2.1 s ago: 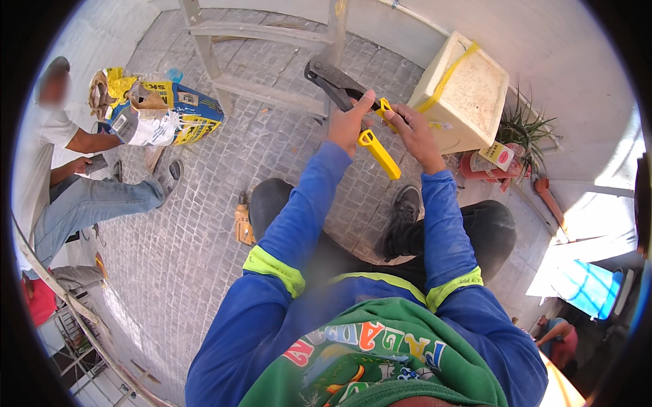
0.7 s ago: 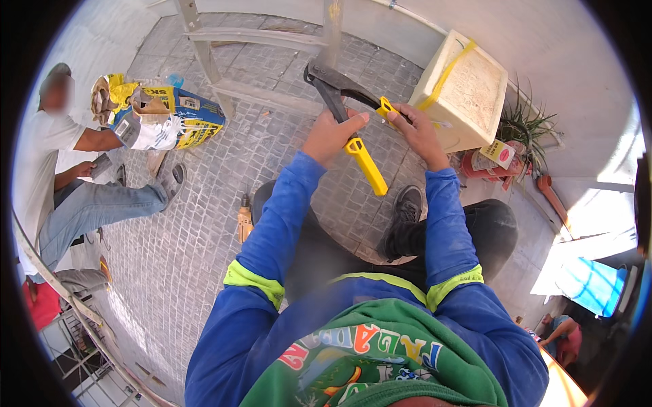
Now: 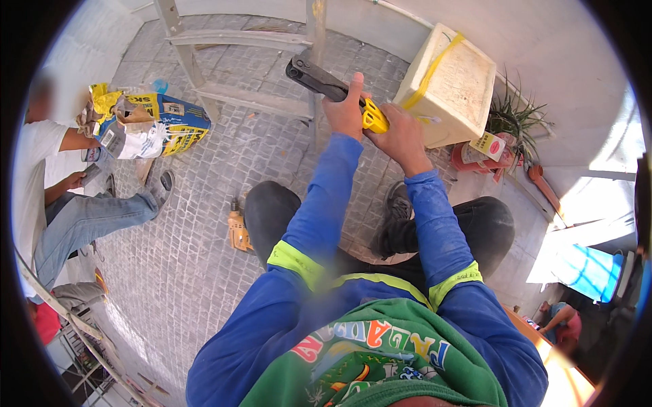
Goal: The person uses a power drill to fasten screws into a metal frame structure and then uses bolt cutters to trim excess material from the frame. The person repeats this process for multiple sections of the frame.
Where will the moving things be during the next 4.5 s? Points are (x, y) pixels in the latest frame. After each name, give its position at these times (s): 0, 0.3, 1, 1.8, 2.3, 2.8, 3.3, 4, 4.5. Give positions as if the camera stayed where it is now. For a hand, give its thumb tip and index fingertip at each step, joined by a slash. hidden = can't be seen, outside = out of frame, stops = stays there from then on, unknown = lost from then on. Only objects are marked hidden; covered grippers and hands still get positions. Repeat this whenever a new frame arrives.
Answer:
black hand riveter with yellow handles: (338, 94) (321, 116) (387, 101) (400, 105) (403, 111) (391, 122) (398, 148) (398, 157) (379, 170)
aluminium ladder frame: (242, 39) (242, 39) (239, 40) (237, 42) (244, 39) (247, 34) (247, 36) (266, 34) (327, 44)
left hand: (360, 77)/(352, 86) (346, 115)/(341, 103) (277, 25)/(283, 36) (240, 12)/(247, 23) (227, 22)/(228, 23) (229, 20)/(225, 31) (222, 16)/(214, 39) (223, 18)/(242, 29) (237, 7)/(250, 22)
right hand: (365, 134)/(380, 106) (350, 151)/(359, 127) (423, 146)/(437, 132) (434, 145)/(446, 134) (440, 150)/(451, 138) (432, 156)/(442, 142) (434, 171)/(439, 156) (435, 185)/(440, 166) (415, 189)/(422, 174)

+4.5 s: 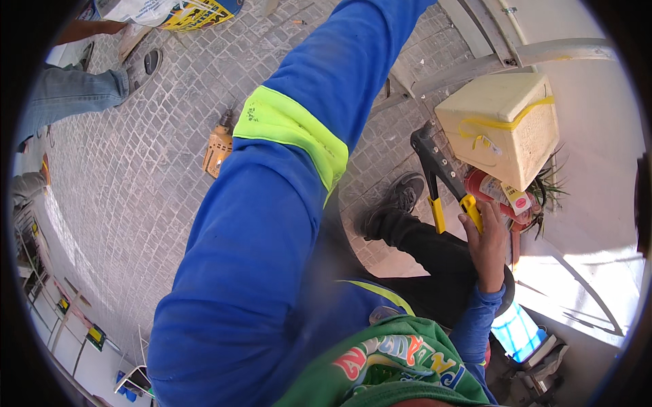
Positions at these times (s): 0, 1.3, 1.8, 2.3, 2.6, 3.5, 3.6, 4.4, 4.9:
black hand riveter with yellow handles: (442, 175) (335, 115) stops
orange corded power drill: (218, 149) (219, 145) (136, 89) (103, 55) outside outside outside outside outside
aluminium ladder frame: (489, 25) outside outside outside outside outside stops
left hand: outside (212, 165)/(223, 162) (132, 109)/(130, 108) (71, 64)/(106, 11) (138, 22)/outside outside outside outside outside
right hand: (463, 214)/(476, 203) (379, 111)/(367, 100) unknown

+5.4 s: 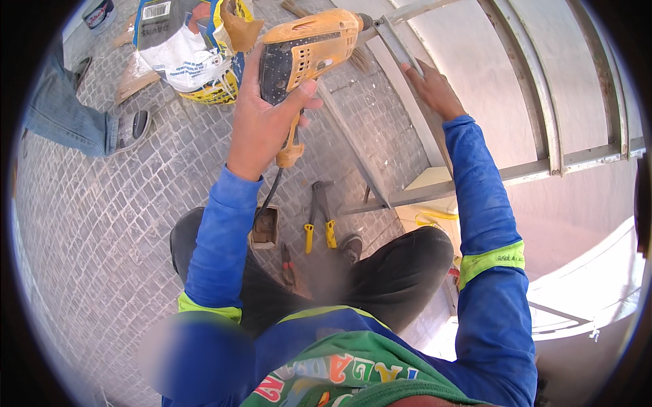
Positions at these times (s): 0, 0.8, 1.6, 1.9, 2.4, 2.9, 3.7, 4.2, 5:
orange corded power drill: (306, 53) (310, 52) (298, 54) (299, 52) (299, 51) (299, 44) (301, 35) (281, 31) (295, 37)
aluminium ladder frame: (425, 85) (423, 86) (424, 87) (424, 88) (425, 88) (425, 89) (419, 94) (407, 98) (414, 90)
left hand: (314, 84)/(278, 45) (315, 78)/(281, 47) (300, 79)/(281, 53) (303, 79)/(282, 51) (304, 77)/(280, 47) (301, 69)/(278, 43) (303, 59)/(283, 35) (276, 57)/(260, 44) (294, 62)/(274, 41)

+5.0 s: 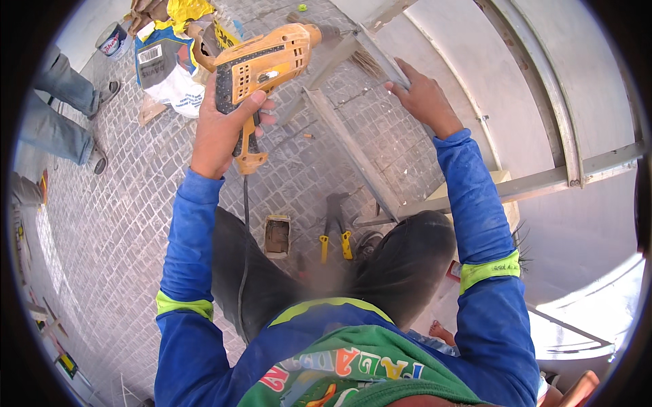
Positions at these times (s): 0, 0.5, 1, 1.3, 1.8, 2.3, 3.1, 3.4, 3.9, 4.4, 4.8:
orange corded power drill: (263, 67) (261, 68) (261, 81) (263, 78) (271, 76) (267, 73) (267, 65) (269, 65) (271, 62) stops
left hand: (263, 93)/(248, 73) (262, 93)/(248, 74) (261, 105)/(244, 83) (266, 105)/(243, 78) (274, 104)/(248, 75) (271, 99)/(250, 71) (274, 91)/(255, 62) (277, 89)/(250, 60) (281, 89)/(254, 58) (284, 86)/(255, 55) (284, 86)/(257, 53)

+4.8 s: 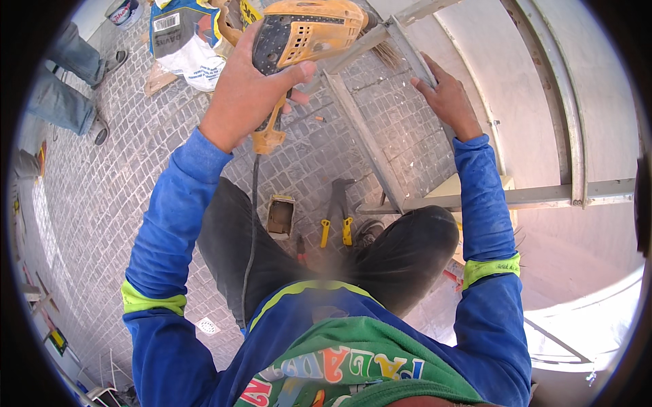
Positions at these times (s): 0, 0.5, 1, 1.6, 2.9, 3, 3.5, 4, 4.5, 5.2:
orange corded power drill: (307, 38) (305, 38) (304, 37) (303, 35) (209, 77) (189, 97) (213, 161) (235, 158) (232, 158) (224, 158)
aluminium ladder frame: (434, 88) (435, 87) (434, 87) (434, 87) (435, 89) (435, 89) (464, 115) (474, 160) stops
left hand: (317, 68)/(287, 30) (312, 67)/(286, 34) (314, 68)/(284, 32) (310, 67)/(283, 33) (182, 103)/(191, 88) (161, 130)/(174, 114) (202, 182)/(213, 177) (226, 175)/(235, 173) (228, 179)/(223, 173) (283, 211)/(283, 210)
right hand: (413, 79)/(423, 52) (412, 78)/(424, 51) (413, 78)/(423, 50) (413, 78)/(423, 51) (412, 78)/(423, 53) (412, 78)/(423, 53) (420, 72)/(433, 56) (387, 130)/(398, 107) (317, 210)/(321, 209) (332, 209)/(352, 200)

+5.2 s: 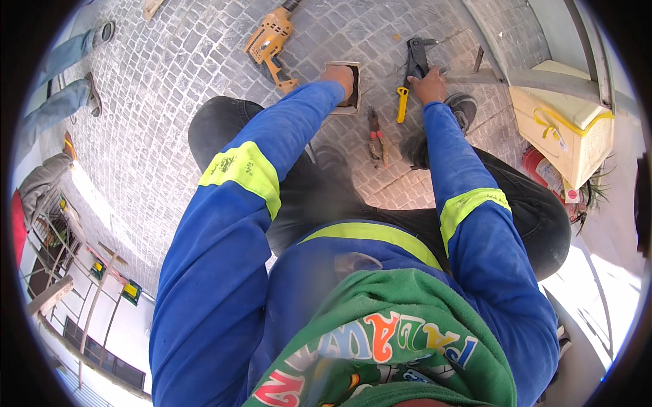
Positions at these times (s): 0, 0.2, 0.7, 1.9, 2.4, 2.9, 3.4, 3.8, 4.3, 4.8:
black hand riveter with yellow handles: (416, 73) (416, 72) (415, 72) (412, 78) (395, 50) (366, 23) (367, 23) (375, 26) outside outside
left hand: (346, 82)/(346, 81) (346, 81)/(348, 80) (346, 82)/(347, 82) (345, 91)/(342, 92) outside outside outside outside (386, 22)/outside (382, 11)/outside
right hand: (408, 78)/(432, 68) (405, 79)/(430, 69) (403, 78)/(427, 69) (401, 84)/(422, 73) (390, 42)/(388, 37) (378, 4)/(356, 7) (377, 6)/(356, 8) (381, 10)/(361, 10) outside outside

